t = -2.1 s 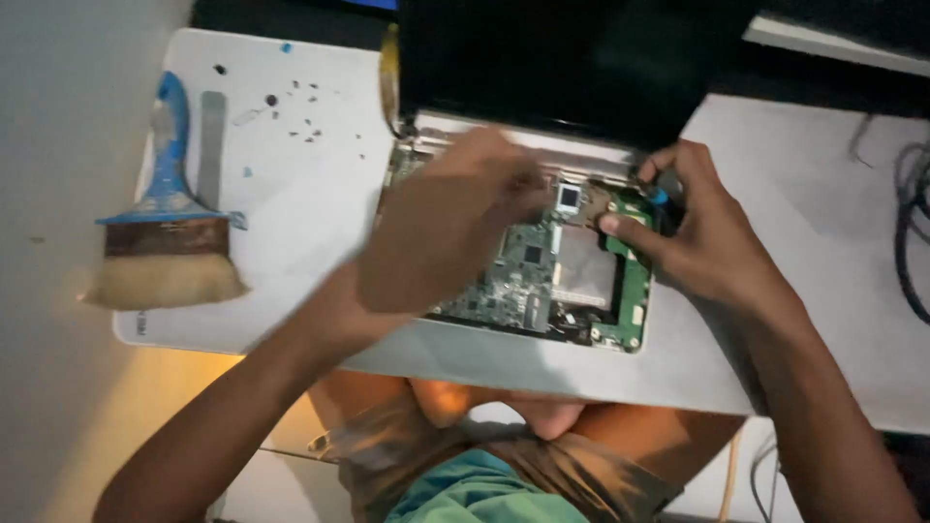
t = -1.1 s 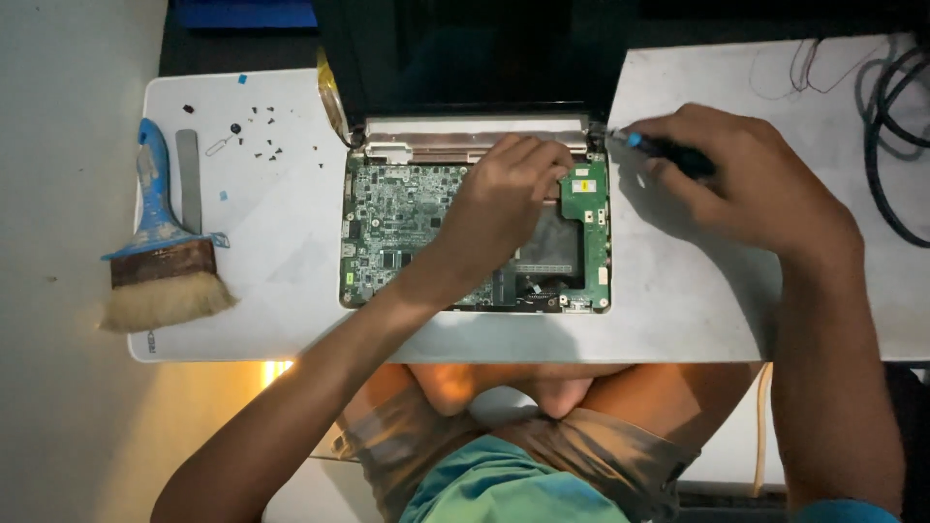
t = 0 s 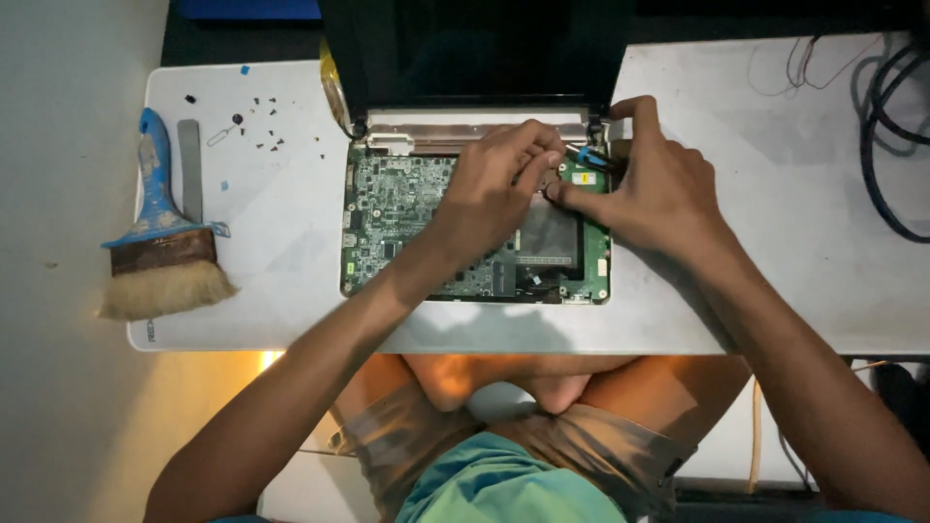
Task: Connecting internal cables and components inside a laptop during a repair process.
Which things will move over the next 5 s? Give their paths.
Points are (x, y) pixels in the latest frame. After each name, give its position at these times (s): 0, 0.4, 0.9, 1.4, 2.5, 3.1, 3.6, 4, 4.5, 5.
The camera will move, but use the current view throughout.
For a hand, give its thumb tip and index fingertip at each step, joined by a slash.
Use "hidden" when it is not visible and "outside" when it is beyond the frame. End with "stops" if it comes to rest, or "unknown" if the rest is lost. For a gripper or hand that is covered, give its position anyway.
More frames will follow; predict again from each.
small green circuit board: (594, 228) (587, 210) (611, 226) (622, 223) (603, 217) (558, 177) (567, 181) (565, 184) (567, 186) (553, 197)
black and blue screwdriver: (593, 157) (627, 161) (651, 192) (616, 165) (578, 161) (691, 200) (643, 326) (636, 305) (630, 299) (618, 334)
left hand: (554, 159)/(560, 154) (550, 162)/(554, 153) (566, 110)/(576, 105) (553, 107)/(561, 100) (542, 118)/(549, 117) (526, 111)/(563, 124) (537, 119)/(570, 134) (534, 119)/(568, 139) (534, 121)/(573, 137) (525, 121)/(571, 175)
right hand: (561, 195)/(622, 111) (592, 184)/(612, 110) (599, 220)/(603, 167) (616, 236)/(610, 156) (599, 228)/(577, 142) (594, 196)/(622, 147) (652, 338)/(620, 305) (618, 329)/(619, 305) (618, 333)/(621, 313) (607, 347)/(590, 319)

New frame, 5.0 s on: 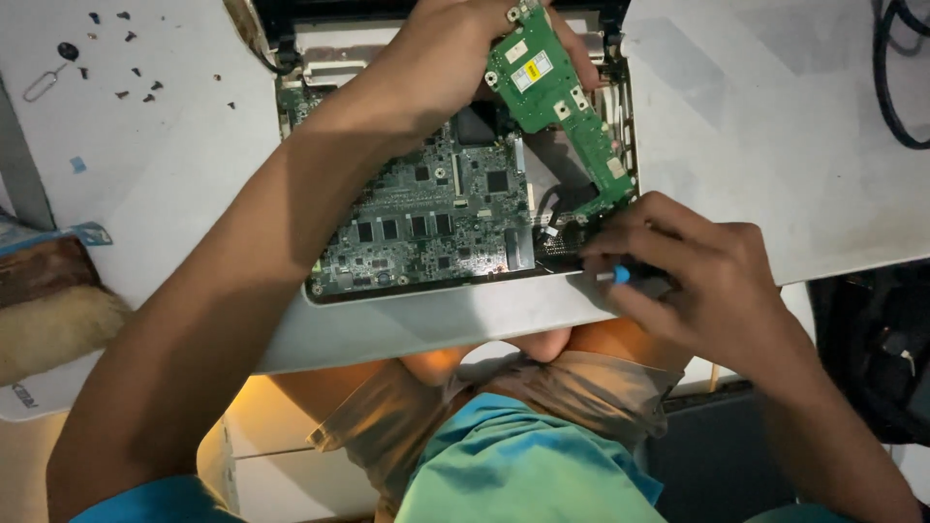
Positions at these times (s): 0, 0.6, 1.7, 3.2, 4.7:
black and blue screwdriver: (628, 275) (628, 279) (633, 304) (615, 332) (636, 311)
left hand: outside/(590, 78) outside/(585, 80) (526, 5)/(578, 80) (532, 1)/(577, 83) (538, 9)/(578, 83)
right hand: (613, 288)/(595, 260) (633, 292)/(599, 266) (642, 290)/(595, 272) (612, 326)/(599, 248) (628, 300)/(596, 240)

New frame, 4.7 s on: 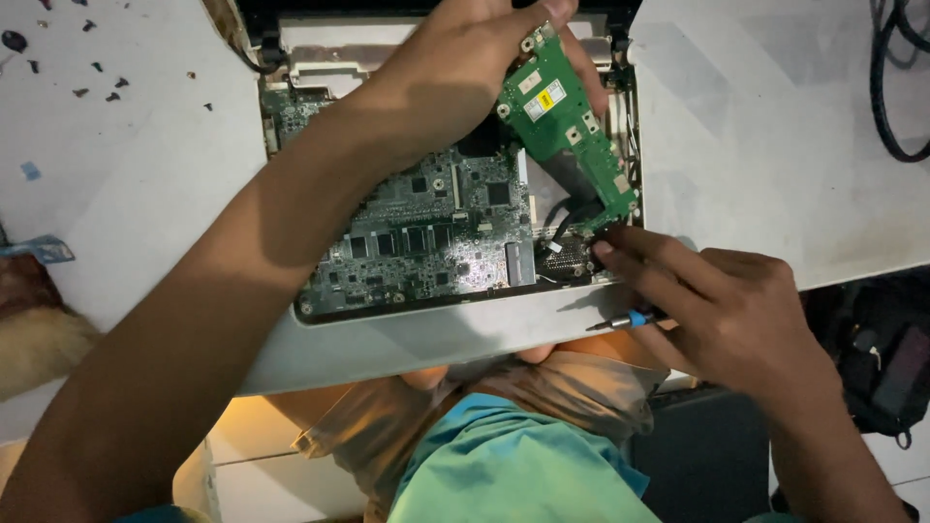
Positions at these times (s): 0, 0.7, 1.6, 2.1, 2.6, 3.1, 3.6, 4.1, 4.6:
small green circuit board: (575, 134) (579, 134) (626, 142) (623, 139) (633, 141) (633, 147) (632, 144) (626, 143) (628, 155)
black and blue screwdriver: (641, 318) (690, 167) (671, 217) (641, 207) (656, 212) (676, 205) (650, 210) (635, 210) (663, 252)
left hand: (560, 2)/(597, 84) outside/(594, 56) (581, 35)/(588, 41) (586, 40)/(595, 42) (579, 58)/(601, 47) (583, 56)/(603, 51) (578, 60)/(597, 51) (567, 89)/(626, 29) (561, 102)/(617, 75)
right hand: (632, 306)/(601, 245) (613, 176)/(626, 81) (620, 226)/(647, 137) (620, 213)/(613, 167) (637, 227)/(635, 141) (627, 214)/(642, 144) (616, 216)/(636, 141) (623, 210)/(629, 143) (615, 265)/(614, 227)

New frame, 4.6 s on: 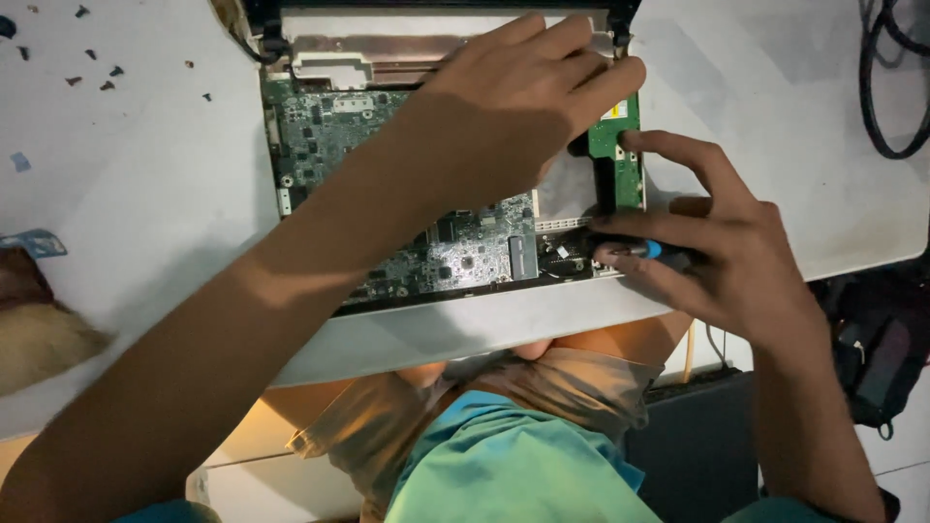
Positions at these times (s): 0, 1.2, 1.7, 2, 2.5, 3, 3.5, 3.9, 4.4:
black and blue screwdriver: (657, 251) (657, 260) (647, 258) (642, 253) (638, 251) (623, 270) (643, 257) (645, 123) (623, 134)
left hand: (557, 106)/(611, 79) (543, 100)/(584, 83) (558, 103)/(609, 81) (576, 108)/(622, 67) (570, 113)/(580, 105) (575, 97)/(587, 95) (556, 113)/(584, 89) (553, 103)/(578, 84) (570, 88)/(581, 75)
right hand: (610, 265)/(609, 228) (631, 279)/(616, 242) (643, 266)/(622, 233) (635, 255)/(631, 232) (642, 262)/(645, 239) (643, 283)/(626, 232) (644, 262)/(633, 213) (586, 183)/(638, 81) (562, 162)/(621, 71)

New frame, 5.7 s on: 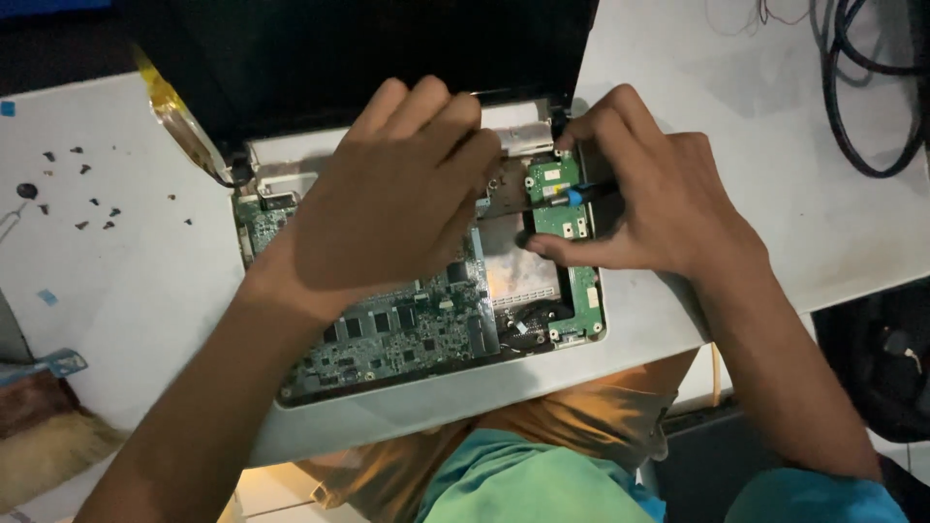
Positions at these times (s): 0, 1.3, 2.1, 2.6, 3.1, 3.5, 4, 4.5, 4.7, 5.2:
black and blue screwdriver: (578, 195) (584, 204) (587, 189) (586, 181) (585, 183) (577, 171) (657, 208) (619, 333) (619, 335) (606, 317)
left hand: (469, 179)/(484, 148) (484, 234)/(511, 209) (493, 226)/(512, 166) (487, 219)/(502, 181) (492, 223)/(501, 184) (493, 220)/(499, 187) (480, 225)/(517, 186) (506, 277)/(514, 199) stops
right hand: (536, 248)/(571, 142) (561, 249)/(577, 151) (563, 246)/(580, 159) (571, 249)/(579, 158) (568, 250)/(581, 164) (571, 248)/(586, 171) (585, 234)/(620, 153) (627, 345)/(584, 328) (643, 346)/(600, 331) (635, 321)/(610, 303)

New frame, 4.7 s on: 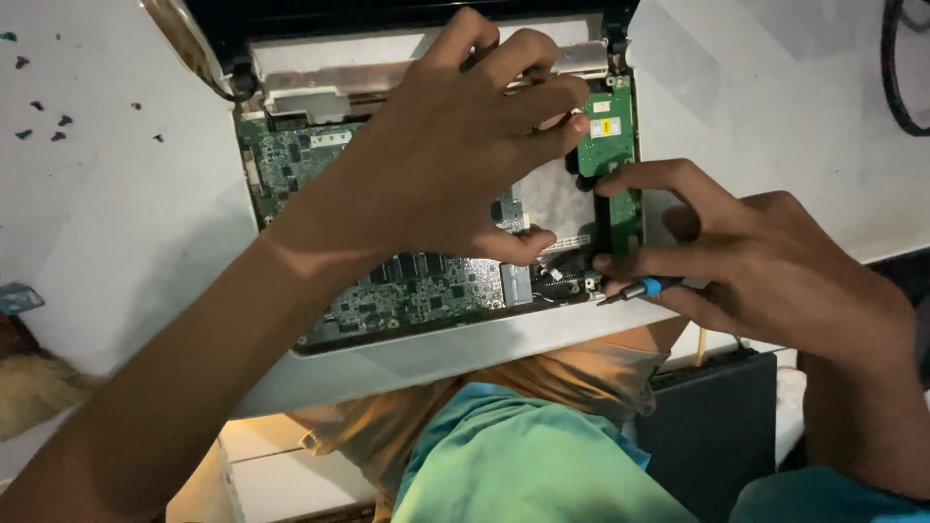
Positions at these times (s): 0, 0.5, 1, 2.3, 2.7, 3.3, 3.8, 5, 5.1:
black and blue screwdriver: (652, 286) (641, 267) (642, 266) (670, 279) (740, 122) (643, 141) (634, 147) (673, 147) (683, 128)
left hand: (543, 214)/(568, 126) (543, 216)/(564, 125) (534, 213)/(564, 123) (544, 205)/(569, 125) (543, 225)/(584, 130) (546, 244)/(571, 142) (548, 242)/(580, 100) (520, 158)/(562, 43) outside
right hand: (675, 299)/(633, 282) (670, 273)/(649, 252) (679, 272)/(648, 250) (650, 286)/(617, 240) (665, 100)/(679, 76) (575, 171)/(645, 66) (581, 155)/(650, 85) (610, 166)/(642, 80) (625, 160)/(654, 74)

